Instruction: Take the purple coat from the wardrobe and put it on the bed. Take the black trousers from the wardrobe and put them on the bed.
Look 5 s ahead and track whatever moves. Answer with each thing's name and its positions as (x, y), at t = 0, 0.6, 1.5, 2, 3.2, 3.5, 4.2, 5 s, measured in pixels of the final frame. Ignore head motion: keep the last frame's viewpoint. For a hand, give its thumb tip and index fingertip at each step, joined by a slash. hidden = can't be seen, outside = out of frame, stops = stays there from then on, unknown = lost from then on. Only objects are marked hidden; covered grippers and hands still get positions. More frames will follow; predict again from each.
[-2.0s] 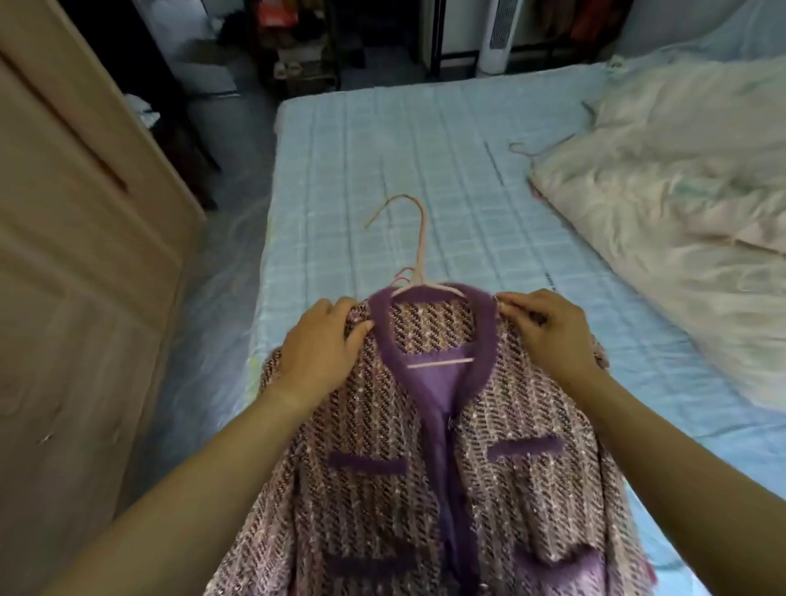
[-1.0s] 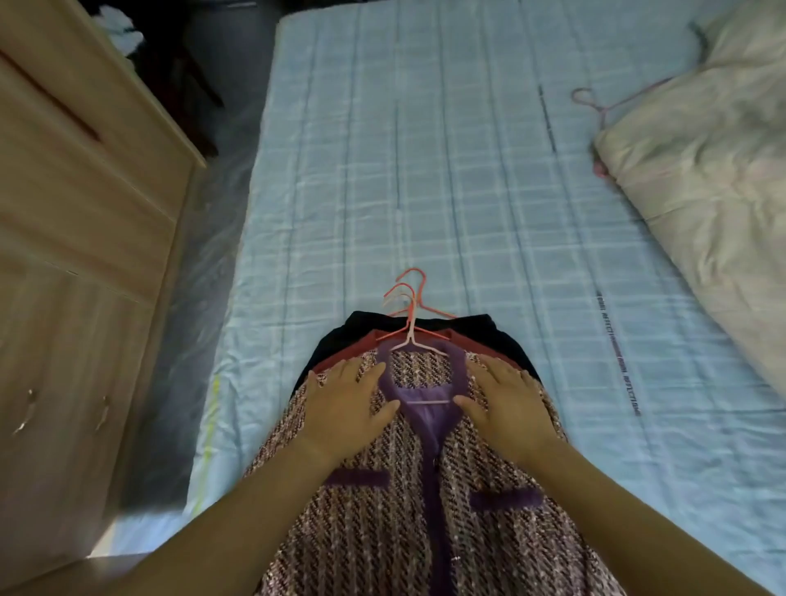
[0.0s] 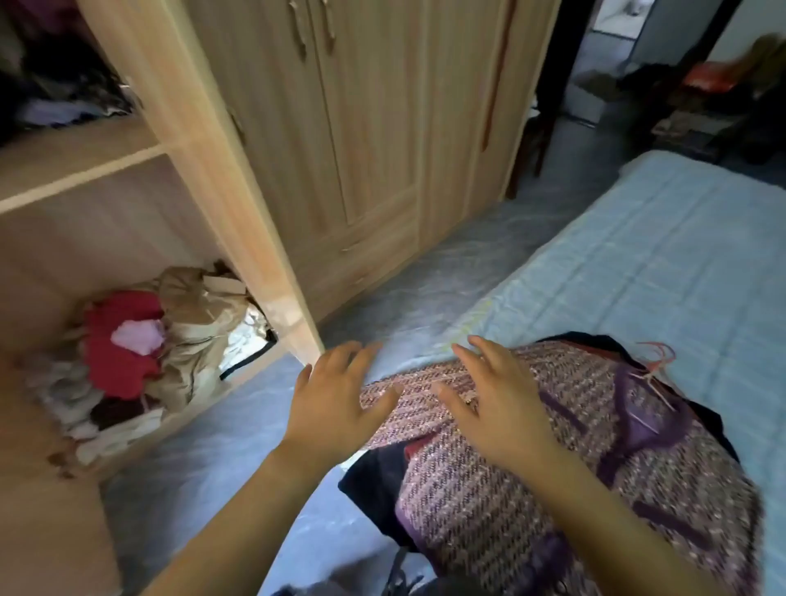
left hand: (396, 387)/(379, 346) outside outside outside outside outside outside outside
right hand: (437, 381)/(453, 351) outside/(15, 342) outside unknown

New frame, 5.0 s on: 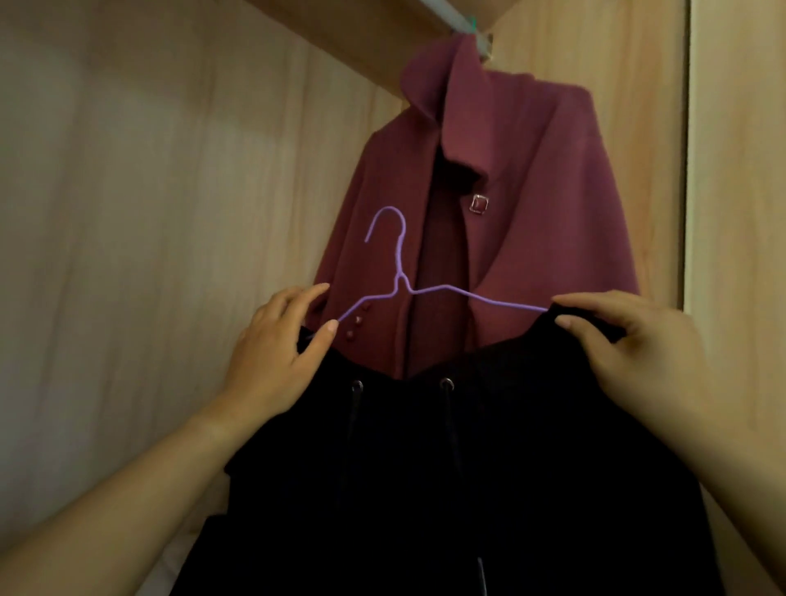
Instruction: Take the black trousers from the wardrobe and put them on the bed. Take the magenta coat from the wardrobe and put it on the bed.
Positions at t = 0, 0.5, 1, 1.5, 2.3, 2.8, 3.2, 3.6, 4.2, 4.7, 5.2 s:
black trousers on hanger: (448, 492) outside hidden hidden hidden hidden hidden hidden hidden hidden hidden
left hand: (331, 321)/(326, 285) (365, 563)/(373, 546) unknown
right hand: (559, 314)/(549, 298) outside unknown

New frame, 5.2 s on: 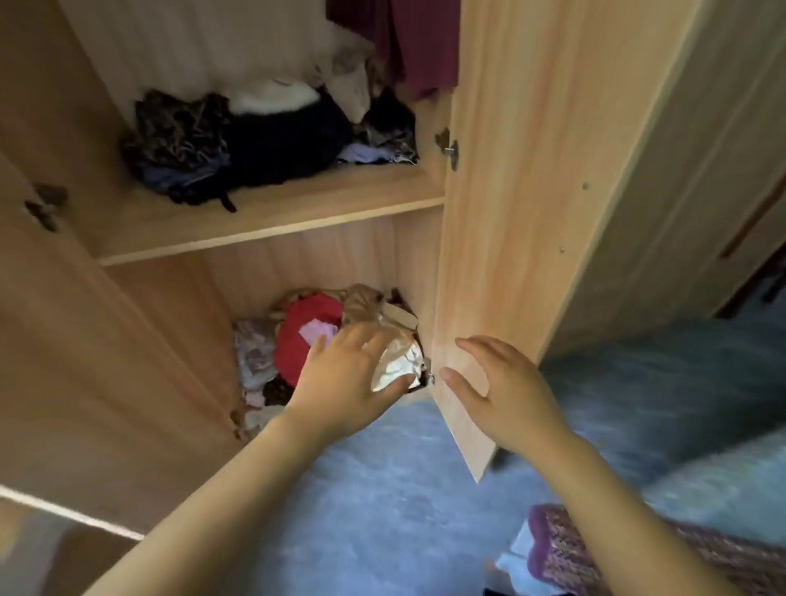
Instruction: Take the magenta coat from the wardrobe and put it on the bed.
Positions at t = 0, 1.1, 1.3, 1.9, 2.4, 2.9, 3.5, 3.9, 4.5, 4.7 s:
magenta coat on hanger: (411, 37) (411, 37) (411, 37) outside outside outside outside outside outside (652, 55)
left hand: (412, 375)/(396, 336) outside outside outside outside outside outside outside outside outside
right hand: (443, 369)/(454, 350) outside outside outside outside outside outside outside outside outside

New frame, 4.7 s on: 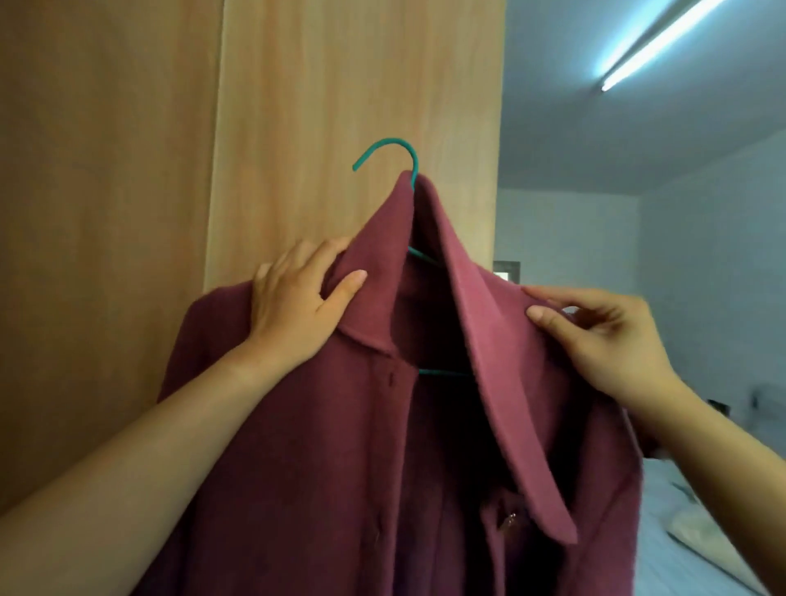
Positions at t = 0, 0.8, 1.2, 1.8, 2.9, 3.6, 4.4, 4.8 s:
magenta coat on hanger: (405, 442) outside outside outside outside outside outside outside
left hand: (363, 271)/(348, 246) outside outside outside outside outside outside outside
right hand: (523, 310)/(522, 290) outside outside outside outside outside outside outside

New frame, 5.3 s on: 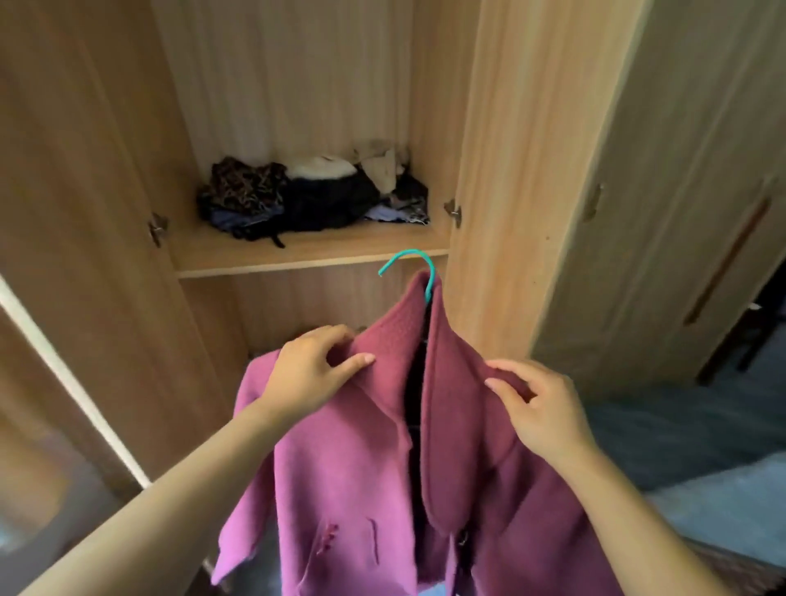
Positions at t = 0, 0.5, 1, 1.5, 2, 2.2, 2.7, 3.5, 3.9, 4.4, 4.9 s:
magenta coat on hanger: (411, 473) (339, 295) (300, 149) (246, 34) outside outside outside outside stops
left hand: (375, 354)/(358, 346) (285, 206)/(273, 211) (240, 43)/(222, 45) outside outside outside outside outside outside (252, 60)/(226, 27) (317, 202)/(313, 189)
right hand: (488, 386)/(483, 367) (381, 217)/(375, 201) (331, 59)/(329, 44) outside outside outside outside outside outside (292, 95)/(302, 69) (340, 199)/(356, 194)

